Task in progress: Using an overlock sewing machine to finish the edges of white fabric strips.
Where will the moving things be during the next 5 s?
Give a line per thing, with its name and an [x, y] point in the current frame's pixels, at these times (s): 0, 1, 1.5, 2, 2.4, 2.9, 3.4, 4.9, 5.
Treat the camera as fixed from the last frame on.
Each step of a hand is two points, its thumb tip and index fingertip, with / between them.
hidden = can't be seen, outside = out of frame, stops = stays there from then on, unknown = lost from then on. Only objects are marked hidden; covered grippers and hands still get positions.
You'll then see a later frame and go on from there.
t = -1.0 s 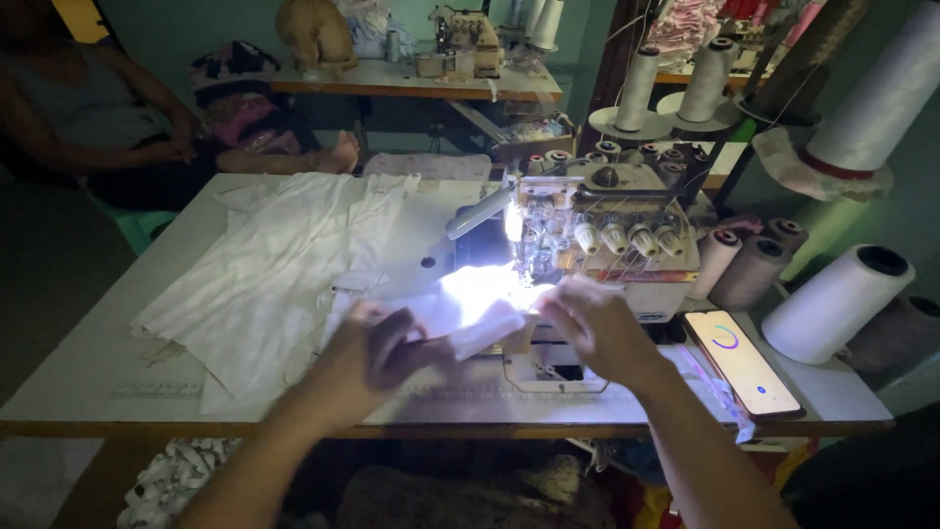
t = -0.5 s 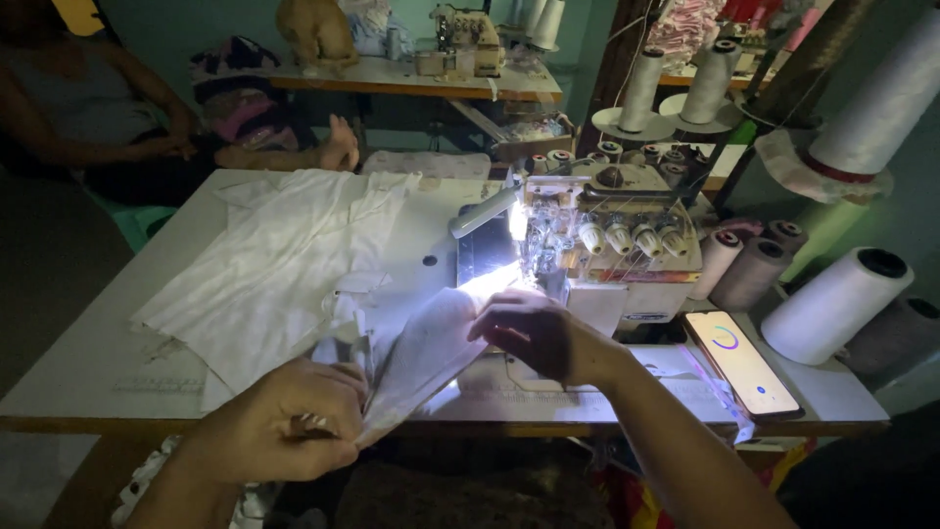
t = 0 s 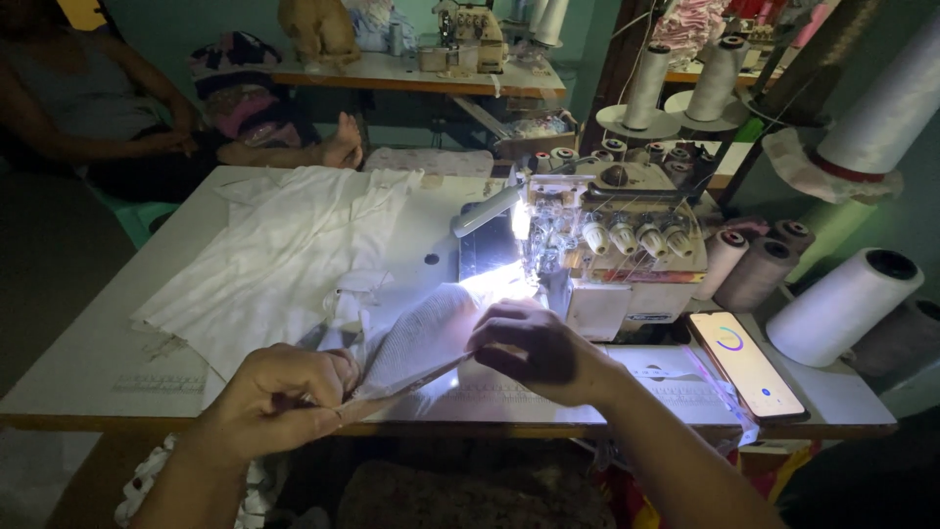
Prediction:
white fabric piece: [420, 341] [515, 324] [504, 287] [486, 281] [475, 337] [492, 346] [500, 343] [499, 287] [492, 283]
left hand: [341, 418]/[323, 429] [487, 326]/[489, 331] [490, 274]/[486, 295] [474, 319]/[468, 317] [495, 457]/[492, 457] [519, 463]/[512, 469] [514, 443]/[553, 435] [490, 263]/[475, 259] [494, 242]/[471, 249]
right hand: [473, 355]/[470, 359] [562, 418]/[550, 409] [544, 353]/[532, 350] [539, 302]/[535, 299] [527, 397]/[518, 375] [572, 449]/[570, 426] [533, 470]/[550, 478] [532, 349]/[525, 341] [529, 333]/[526, 331]

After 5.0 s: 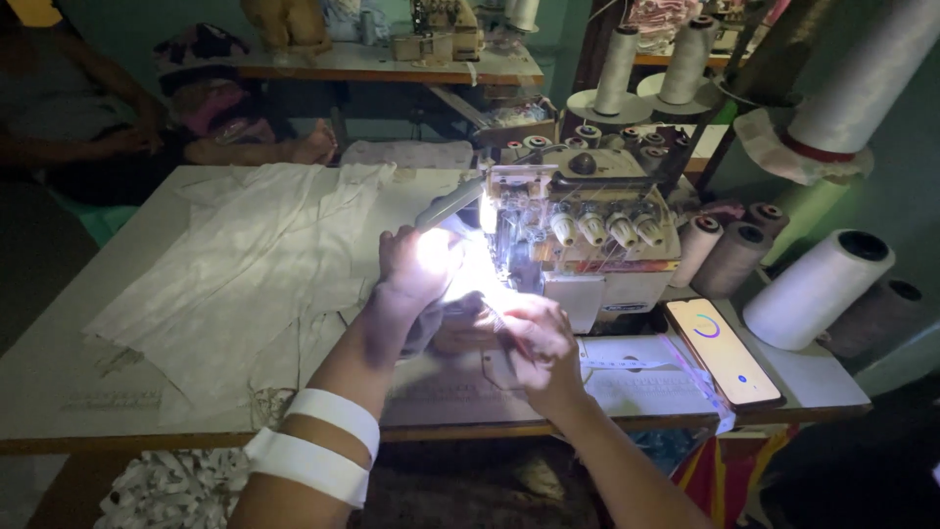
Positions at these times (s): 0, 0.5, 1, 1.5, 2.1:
white fabric piece: [464, 282] [463, 283] [450, 246] [432, 396] [490, 393]
left hand: [466, 239]/[443, 247] [495, 351]/[490, 337] [481, 255]/[473, 261] [525, 392]/[529, 381] [509, 310]/[521, 302]
right hand: [503, 334]/[500, 333] [513, 378]/[508, 375] [506, 311]/[514, 315] [525, 334]/[506, 346] [524, 301]/[519, 300]

